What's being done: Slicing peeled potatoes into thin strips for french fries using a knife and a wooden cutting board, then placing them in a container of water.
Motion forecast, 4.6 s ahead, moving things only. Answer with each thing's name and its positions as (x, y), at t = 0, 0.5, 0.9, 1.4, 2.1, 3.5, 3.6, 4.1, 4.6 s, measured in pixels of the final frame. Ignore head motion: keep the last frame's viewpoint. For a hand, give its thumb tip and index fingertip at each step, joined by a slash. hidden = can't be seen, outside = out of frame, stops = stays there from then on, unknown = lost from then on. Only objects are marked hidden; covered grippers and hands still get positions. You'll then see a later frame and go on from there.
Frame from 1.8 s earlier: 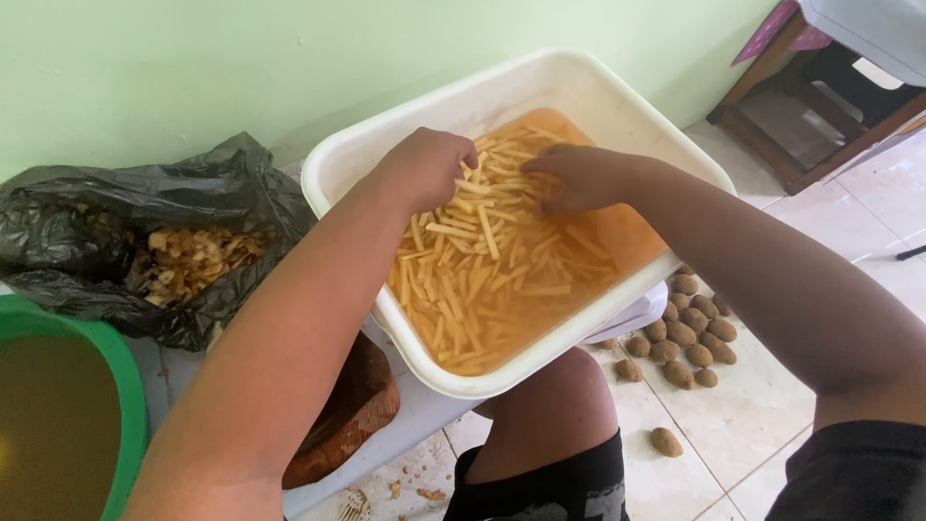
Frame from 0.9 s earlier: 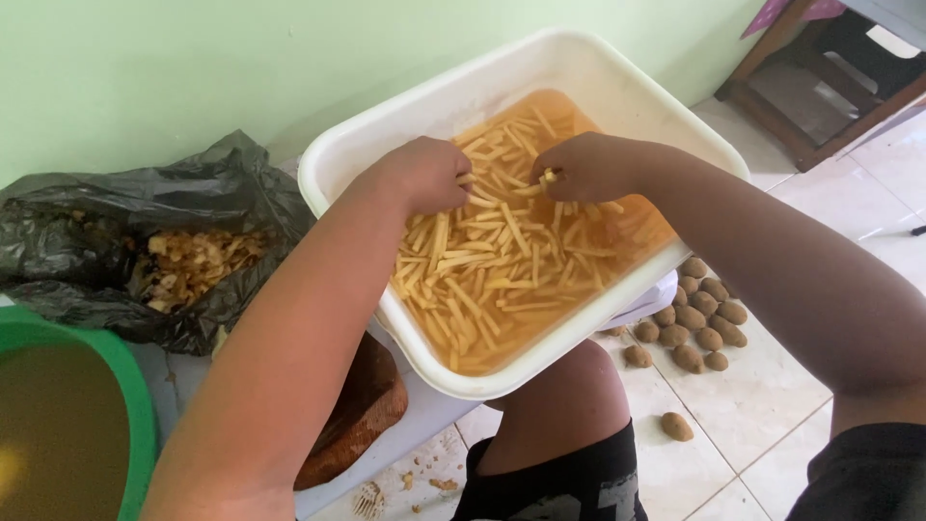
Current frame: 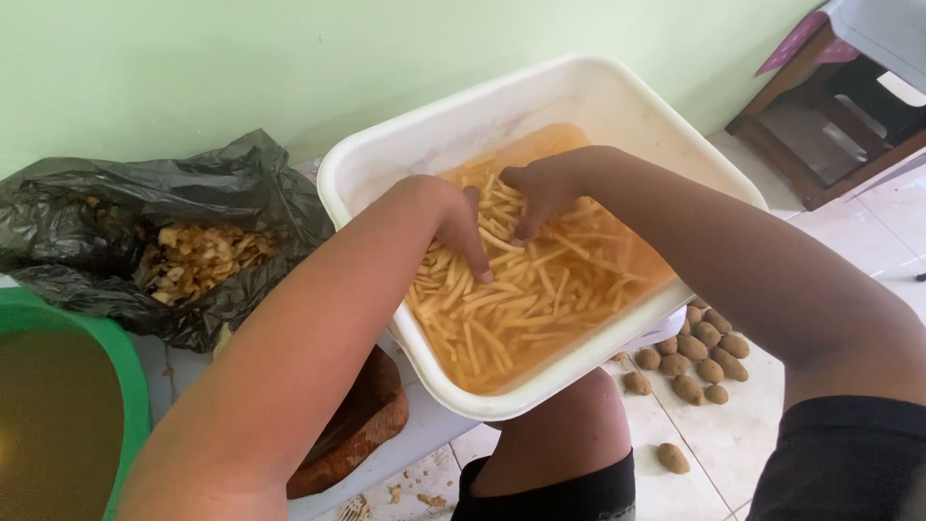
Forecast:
raw potato strips: (503, 253) (507, 246) (516, 234) (521, 236) (520, 242) (520, 245) (520, 245) (513, 255) (517, 260)
left hand: (490, 286)/(468, 203) (475, 231)/(485, 208) (491, 204)/(491, 195) (494, 205)/(487, 190) (479, 165)/(473, 177) (487, 210)/(484, 182) (475, 200)/(489, 182) (481, 204)/(487, 203) (487, 204)/(500, 191)
right hand: (519, 251)/(505, 185) (541, 220)/(528, 214) (545, 197)/(542, 186) (542, 191)/(542, 187) (550, 174)/(564, 182) (565, 190)/(552, 187) (571, 191)/(549, 185) (554, 188)/(555, 187) (547, 174)/(567, 181)

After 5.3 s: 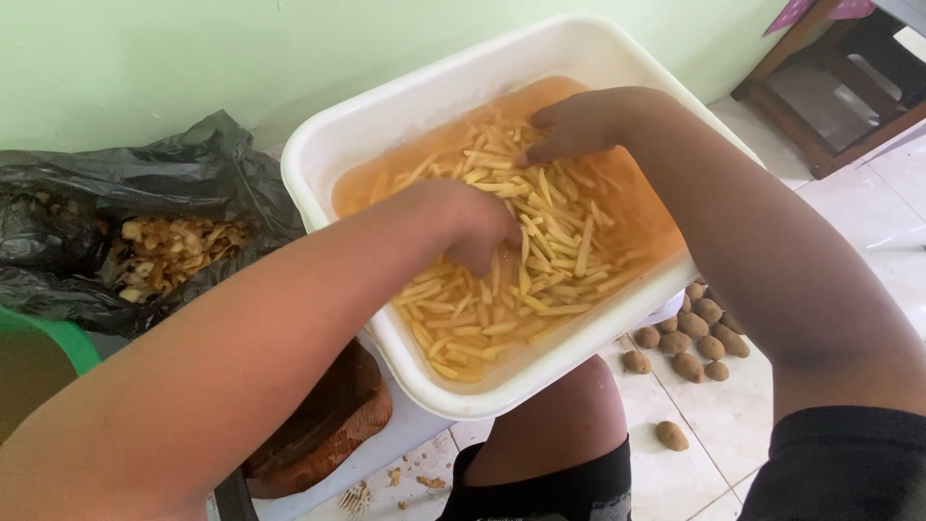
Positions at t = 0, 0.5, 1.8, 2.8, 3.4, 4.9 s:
raw potato strips: (524, 232) (481, 234) (511, 225) (507, 231) (503, 216) (507, 220)
left hand: (466, 264)/(508, 253) (430, 305)/(429, 193) (484, 204)/(478, 175) (474, 261)/(460, 178) (451, 183)/(477, 159) (480, 125)/(495, 118)
right hand: (529, 164)/(541, 127) (502, 259)/(476, 163) (557, 134)/(562, 127) (539, 201)/(536, 132) (548, 157)/(533, 133) (516, 149)/(539, 155)

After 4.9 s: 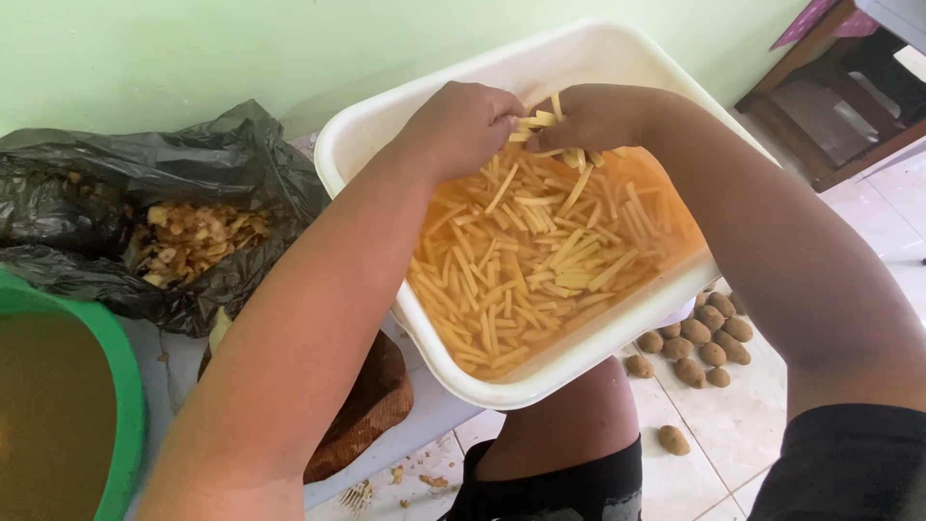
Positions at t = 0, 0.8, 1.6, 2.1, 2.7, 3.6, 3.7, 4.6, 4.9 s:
raw potato strips: (532, 217) (531, 241) (518, 246) stops
peeled potato piece: hidden hidden hidden hidden (349, 371) (306, 330) (220, 359) (238, 414) (289, 387)
black-handled knife: (235, 475) (235, 475) (235, 475) (235, 475) (235, 475) (235, 475) (235, 475) (349, 482) (352, 478)
left hand: (504, 123)/(518, 117) (505, 336)/(501, 219) (485, 244)/(496, 240) (490, 250)/(495, 263) (492, 262)/(480, 256) (301, 352)/(309, 292) (240, 370)/(219, 320) (248, 443)/(239, 383) (281, 400)/(286, 377)
right hand: (537, 149)/(559, 156) (582, 274)/(563, 209) (606, 214)/(592, 209) (640, 251)/(609, 210) (656, 214)/(651, 196) (490, 462)/(490, 432) outside/(407, 508) (457, 476)/(433, 432) (449, 477)/(425, 431)

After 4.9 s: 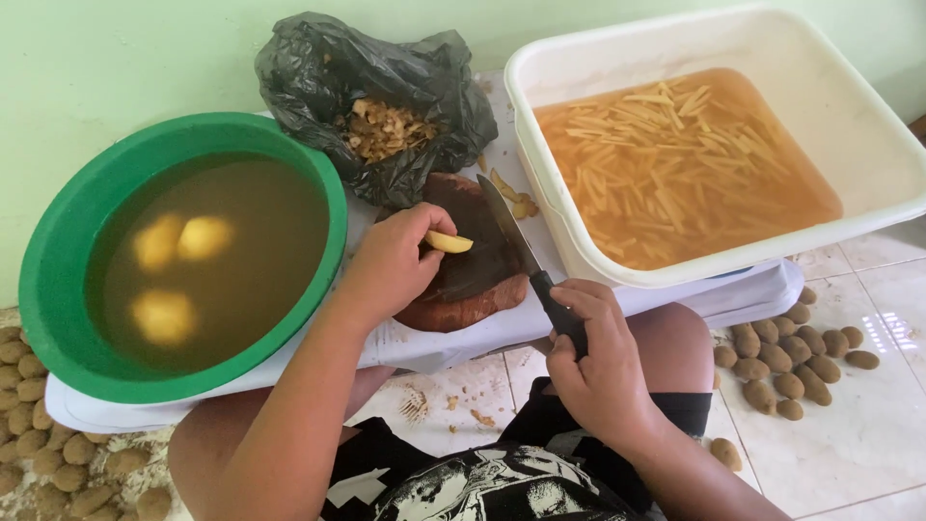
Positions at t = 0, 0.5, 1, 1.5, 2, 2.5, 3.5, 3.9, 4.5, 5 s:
black-handled knife: (532, 269) (519, 275) (523, 277) (533, 284) (511, 299) (501, 293) (459, 274) (463, 280) (469, 289) (472, 298)
left hand: (432, 257)/(444, 235) (447, 259)/(430, 214) (456, 252)/(441, 222) (439, 248)/(432, 215) (438, 268)/(429, 230) (435, 265)/(429, 232) (433, 268)/(424, 243) (437, 269)/(429, 246) (440, 270)/(426, 240) (407, 209)/(396, 159)
right hand: (563, 346)/(559, 292) (548, 341)/(541, 289) (552, 343)/(543, 292) (559, 354)/(554, 302) (543, 347)/(531, 291) (529, 350)/(520, 292) (502, 332)/(490, 282) (508, 334)/(491, 295) (517, 341)/(504, 294) (513, 362)/(507, 303)

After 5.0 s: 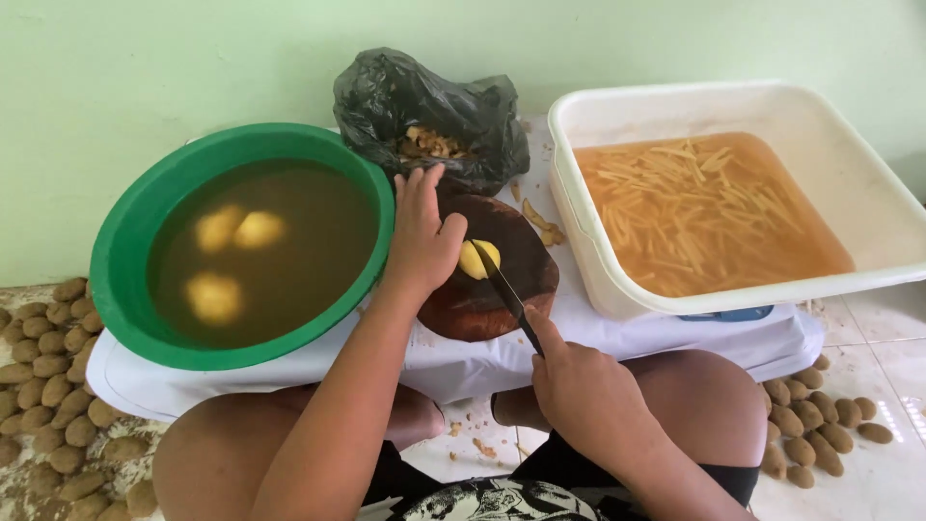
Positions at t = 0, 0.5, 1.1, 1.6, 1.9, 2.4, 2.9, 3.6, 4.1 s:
left hand: (450, 217)/(444, 171) (472, 280)/(464, 251) stops
right hand: (542, 366)/(538, 311) (541, 350)/(541, 301) (535, 348)/(527, 298) (533, 351)/(523, 302) (533, 351)/(523, 301) (536, 351)/(526, 300) (537, 352)/(524, 301) (541, 349)/(531, 304) (534, 345)/(518, 298)

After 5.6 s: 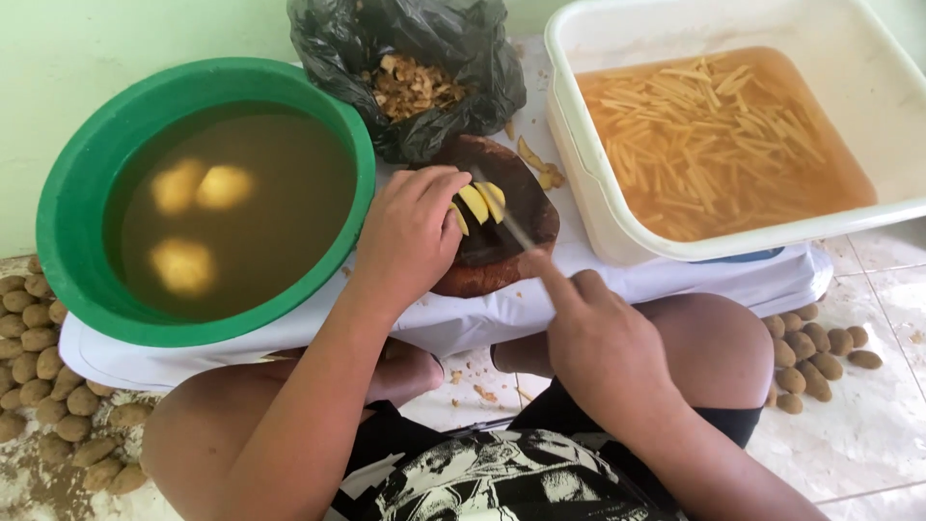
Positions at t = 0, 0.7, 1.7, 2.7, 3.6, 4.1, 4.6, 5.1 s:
peeled potato piece: (470, 205) (500, 202) (469, 226) (453, 224) (455, 223) (477, 199) (476, 206) (478, 193)
black-handled knife: (521, 237) (578, 235) (528, 255) (511, 261) (509, 266) (556, 243) (549, 251) (552, 249)
left hand: (450, 212)/(465, 176) (479, 213)/(471, 183) (440, 238)/(473, 209) (446, 250)/(432, 214) (450, 244)/(446, 205) (473, 219)/(472, 188) (470, 226)/(474, 195) (471, 212)/(472, 167)
right hand: (563, 318)/(532, 258) (606, 303)/(597, 241) (556, 315)/(546, 253) (541, 318)/(528, 262) (540, 322)/(528, 268) (582, 306)/(576, 246) (576, 309)/(566, 251) (579, 312)/(573, 254)

